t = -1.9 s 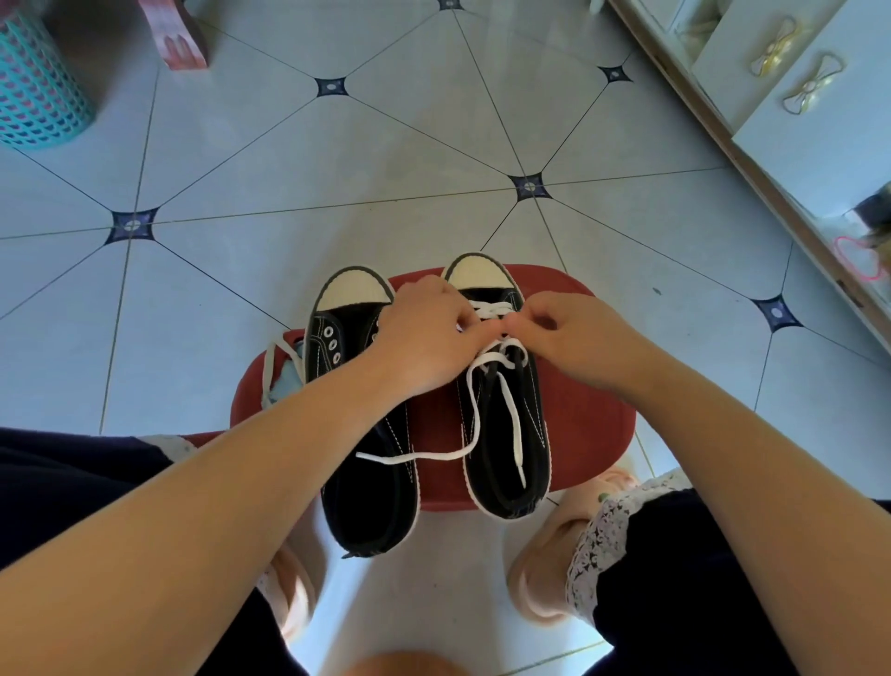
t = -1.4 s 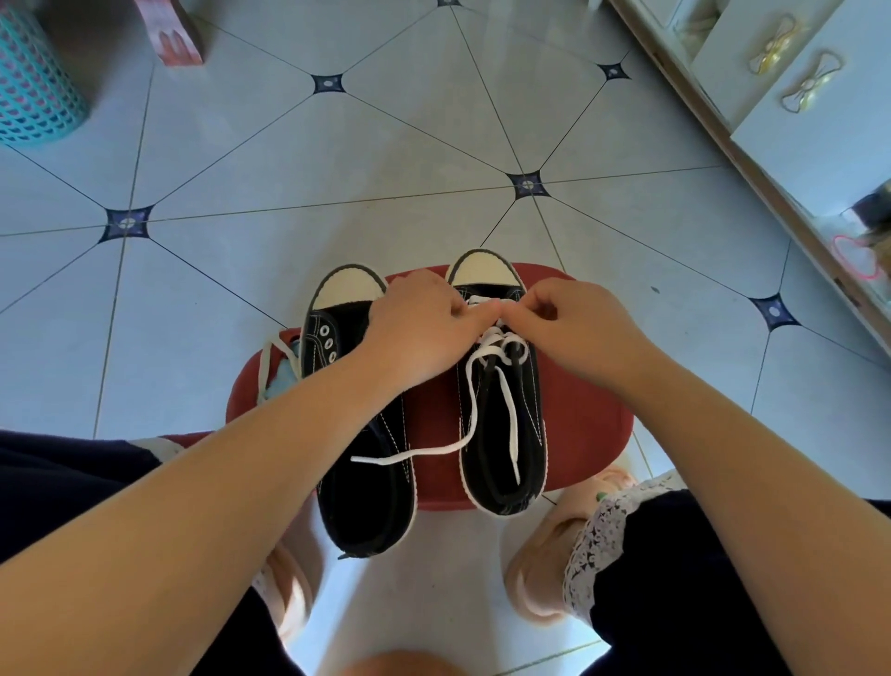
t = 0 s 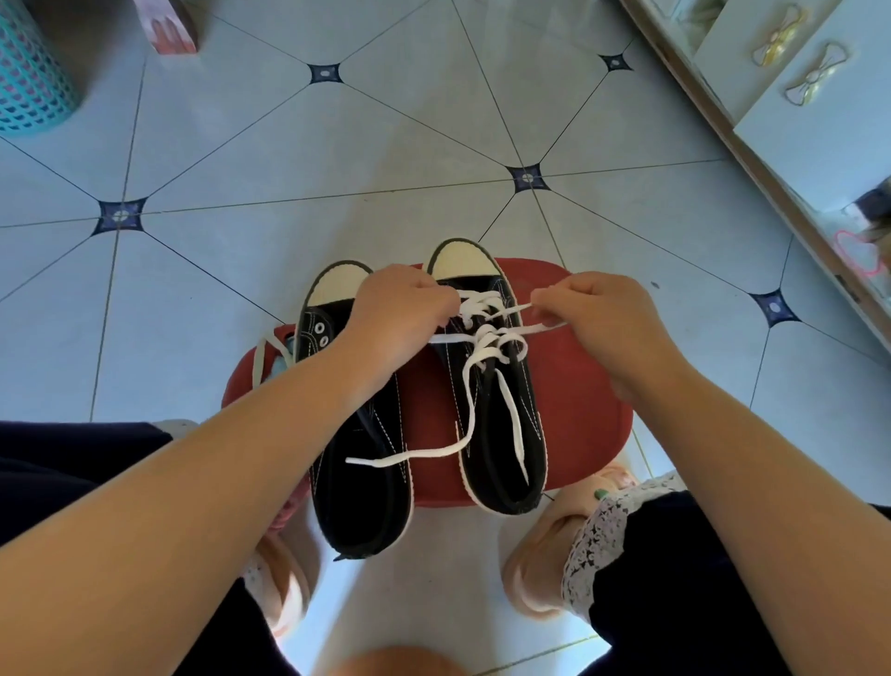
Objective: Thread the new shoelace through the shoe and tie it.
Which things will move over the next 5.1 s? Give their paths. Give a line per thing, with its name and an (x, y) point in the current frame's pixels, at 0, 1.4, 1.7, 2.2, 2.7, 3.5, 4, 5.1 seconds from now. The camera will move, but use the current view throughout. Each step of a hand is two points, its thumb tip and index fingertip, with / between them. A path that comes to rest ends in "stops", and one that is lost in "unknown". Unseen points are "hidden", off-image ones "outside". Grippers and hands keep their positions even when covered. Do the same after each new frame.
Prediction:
left hand: (460, 302)/(447, 321) (454, 324)/(453, 334) (487, 315)/(458, 341) (481, 309)/(435, 338) (457, 313)/(413, 339) (452, 318)/(445, 336) (499, 335)/(479, 340) (501, 351)/(490, 330)
right hand: (534, 289)/(530, 311) (524, 324)/(511, 328) (507, 312)/(510, 329) (514, 303)/(507, 310) (547, 290)/(542, 305) (523, 302)/(525, 321) (498, 337)/(499, 339) (526, 352)/(508, 360)

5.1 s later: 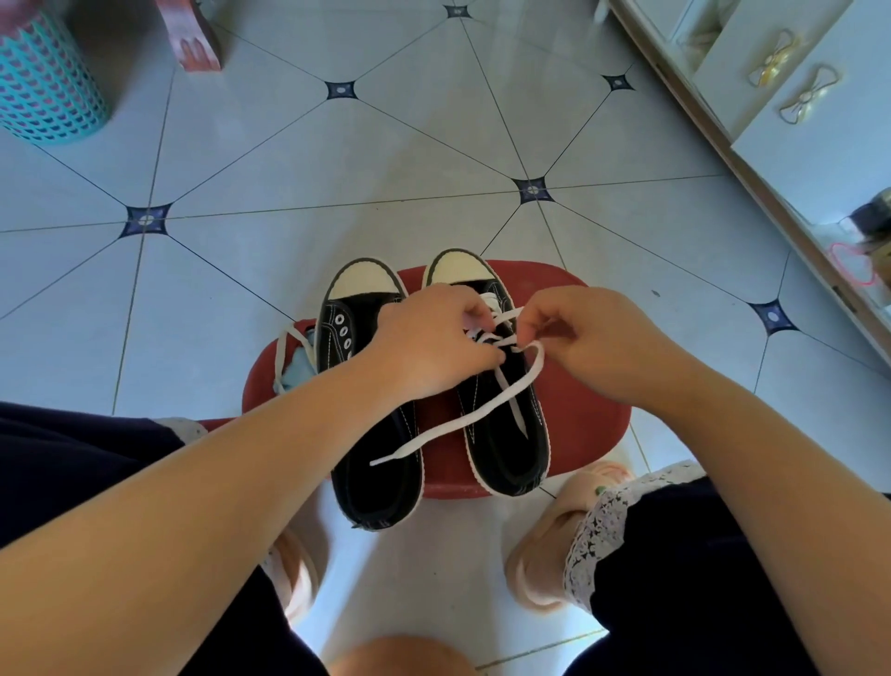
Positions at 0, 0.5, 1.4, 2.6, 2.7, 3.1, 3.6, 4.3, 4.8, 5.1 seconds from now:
white shoelace: (504, 342) (499, 337) (498, 338) (498, 340) (500, 341) (493, 341) (495, 354) (495, 353) (523, 334) (522, 367)
left hand: (508, 340)/(498, 322) (469, 326)/(463, 337) (484, 310)/(457, 334) (496, 313)/(469, 335) (485, 317)/(467, 336) (456, 338)/(433, 330) (498, 347)/(493, 336) (481, 353)/(483, 328) (467, 352)/(473, 332) (508, 359)/(516, 362)
right hand: (531, 341)/(514, 346) (532, 318)/(522, 324) (521, 310)/(518, 311) (513, 304)/(510, 309) (511, 314)/(514, 324) (526, 302)/(530, 323) (495, 349)/(490, 338) (500, 353)/(494, 355) (557, 300)/(551, 307) (543, 425)/(518, 407)

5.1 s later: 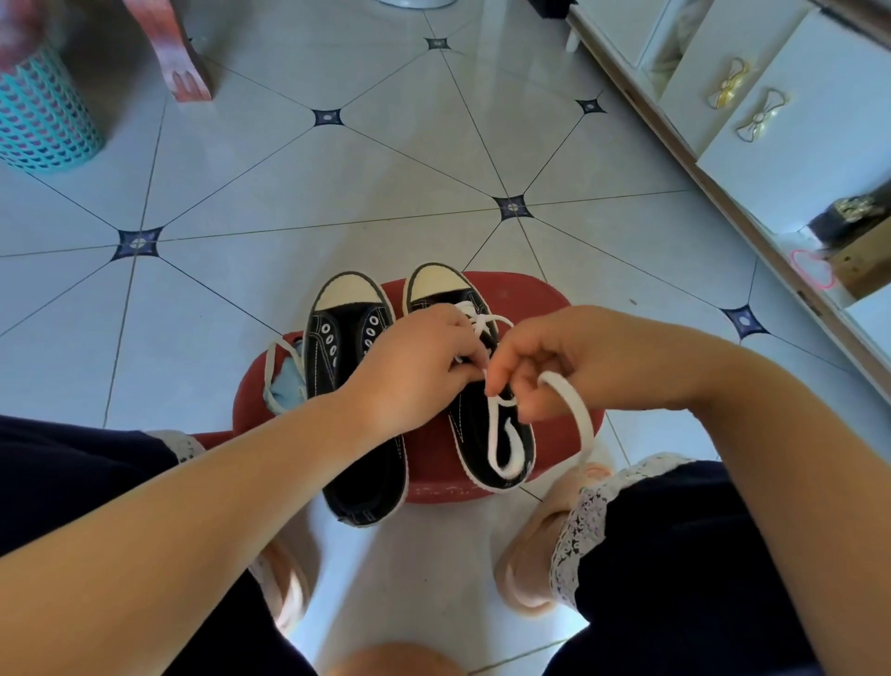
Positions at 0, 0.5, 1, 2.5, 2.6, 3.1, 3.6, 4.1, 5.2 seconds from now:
black canvas sneaker: (476, 382) (477, 383) (478, 382) (461, 386) stops
white shoelace: (493, 365) (485, 367) (472, 366) (484, 337) (482, 331) (479, 317) (478, 332) (471, 379) (455, 369)
left hand: (482, 359)/(490, 363) (478, 365)/(489, 371) (470, 368)/(486, 372) (498, 326)/(499, 314) (486, 315)/(492, 308) (481, 303)/(482, 290) (475, 334)/(483, 320) (472, 391)/(478, 368) (460, 424)/(446, 381)
right hand: (510, 415)/(486, 399) (514, 366)/(507, 331) (490, 359)/(467, 332) (474, 306)/(478, 279) (488, 306)/(486, 282) (503, 280)/(497, 279) (508, 330)/(507, 323) (466, 380)/(481, 363) (462, 432)/(449, 429)

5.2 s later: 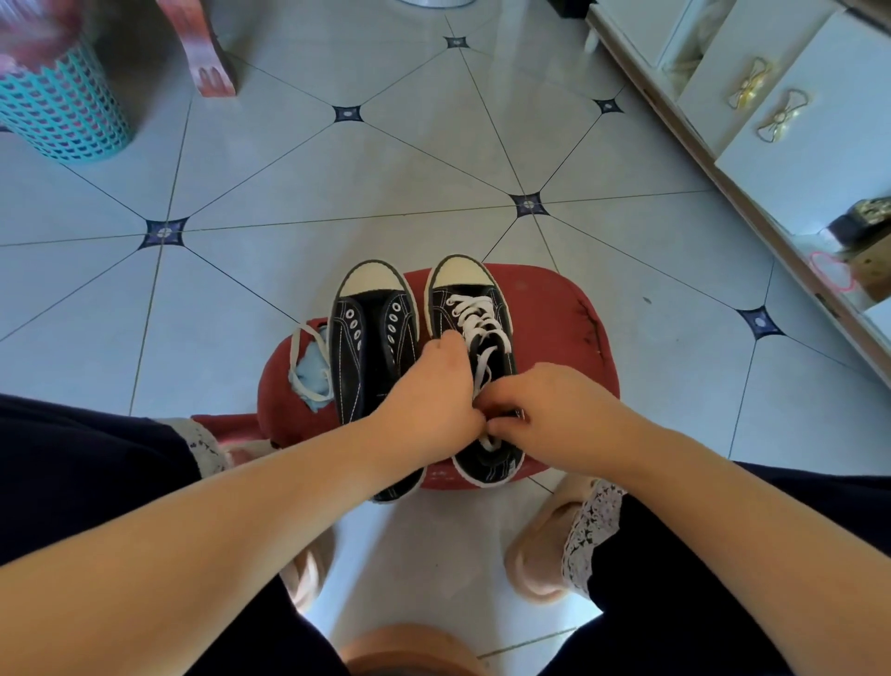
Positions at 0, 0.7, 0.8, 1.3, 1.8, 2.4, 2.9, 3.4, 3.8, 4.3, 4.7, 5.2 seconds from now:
black canvas sneaker: (479, 371) (485, 369) (497, 362) (536, 336) stops
white shoelace: (480, 348) (487, 332) (497, 321) (540, 298) (533, 290) (524, 279) stops
white shoelace: (297, 367) (297, 367) (297, 367) (297, 367) (297, 367) (299, 360) (242, 247) (314, 158) (233, 114) (277, 145) (354, 203) (309, 239)
left hand: (479, 406)/(468, 365) (478, 363)/(479, 331) (490, 348)/(490, 317) (523, 327)/(532, 309) (334, 288)/(351, 266) (315, 357)/(332, 340) (304, 245)/(306, 235) (270, 242)/(284, 260) (401, 278)/(409, 277) (290, 82)/(319, 113) (403, 266)/(415, 283) (352, 206)/(373, 205)
right hand: (482, 413)/(469, 411) (510, 350)/(500, 348) (519, 331)/(509, 333) (563, 325)/(552, 325) (463, 287)/(443, 266) (383, 287)/(363, 283) (321, 260)/(314, 277) (497, 123)/(480, 131) (384, 114)/(359, 119) (339, 225)/(323, 257) (434, 122)/(402, 143) (356, 294)/(348, 299)

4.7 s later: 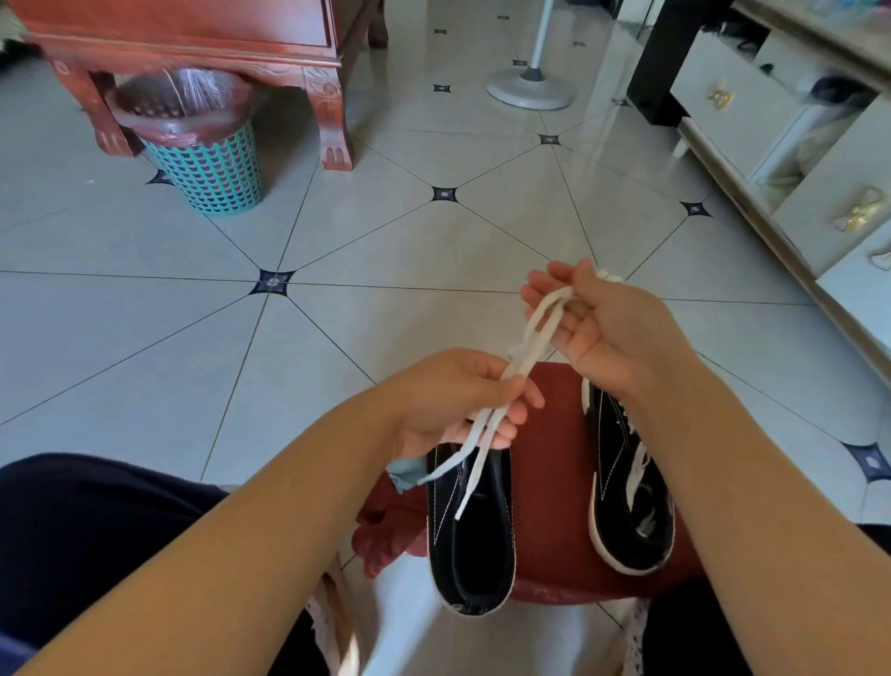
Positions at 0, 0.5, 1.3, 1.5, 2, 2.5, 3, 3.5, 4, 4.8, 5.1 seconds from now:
white shoelace: (526, 351) (474, 374) (444, 359) (428, 341) (430, 385) (429, 395) (432, 399) (434, 397) (436, 379) (475, 356) (475, 388)
left hand: (526, 383)/(540, 404) (481, 316)/(504, 320) (439, 385)/(437, 345) (385, 332)/(383, 332) (439, 387)/(433, 376) (436, 385)/(440, 391) (431, 389)/(433, 399) (432, 385)/(436, 395) (450, 378)/(450, 374) (449, 396)/(466, 361) (478, 379)/(488, 373)
right hand: (572, 253)/(540, 269) (474, 400)/(464, 403) (474, 371)/(458, 369) (465, 356)/(434, 340) (448, 388)/(452, 363) (476, 392)/(465, 377) (481, 402)/(453, 378) (464, 399)/(452, 379) (461, 389)/(446, 367) (532, 321)/(520, 290) (482, 382)/(487, 347)

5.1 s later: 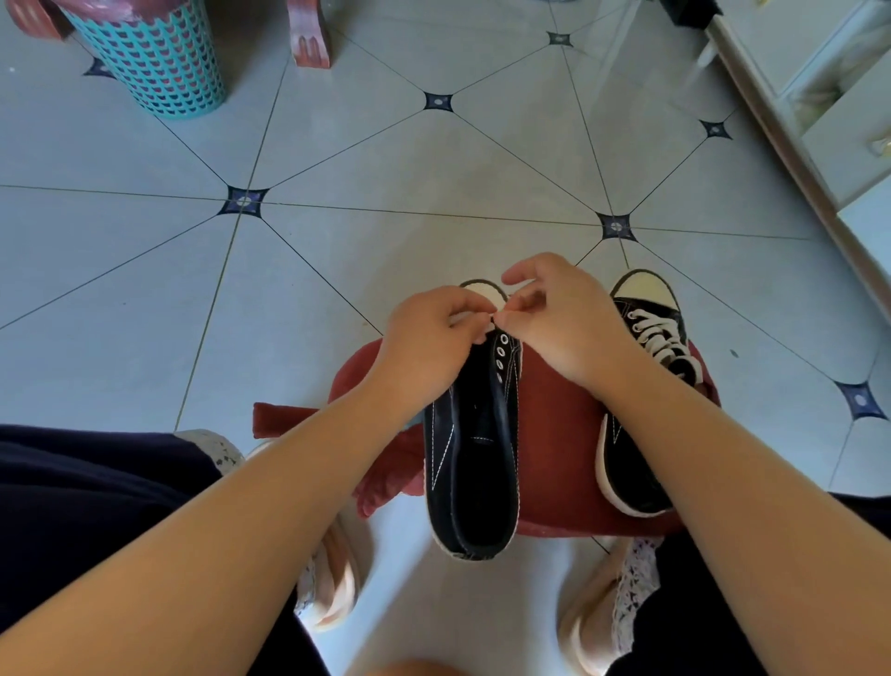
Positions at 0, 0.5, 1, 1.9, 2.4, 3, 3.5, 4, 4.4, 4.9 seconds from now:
black canvas sneaker: (473, 421) (482, 422) (484, 423) (480, 422) (497, 417) (493, 409) (484, 411) stops
white shoelace: (490, 321) (492, 328) (498, 331) (532, 326) (556, 338) (591, 328) (513, 336) (586, 274) (439, 317) (596, 269)
left hand: (486, 312)/(497, 305) (486, 325)/(491, 329) (503, 331)/(506, 320) (538, 329)/(530, 320) (553, 353)/(533, 364) (521, 335)/(515, 337) (510, 335)/(504, 332) (498, 334)/(501, 339) (503, 339)/(503, 348) (498, 340)/(506, 350)
right hand: (489, 315)/(496, 275) (522, 353)/(509, 316) (534, 362)/(517, 329) (558, 304)/(550, 288) (560, 299)/(553, 284) (653, 294)/(658, 238) (518, 325)/(538, 331) (635, 196)/(665, 225) (500, 320)/(551, 348) (634, 204)/(693, 225)

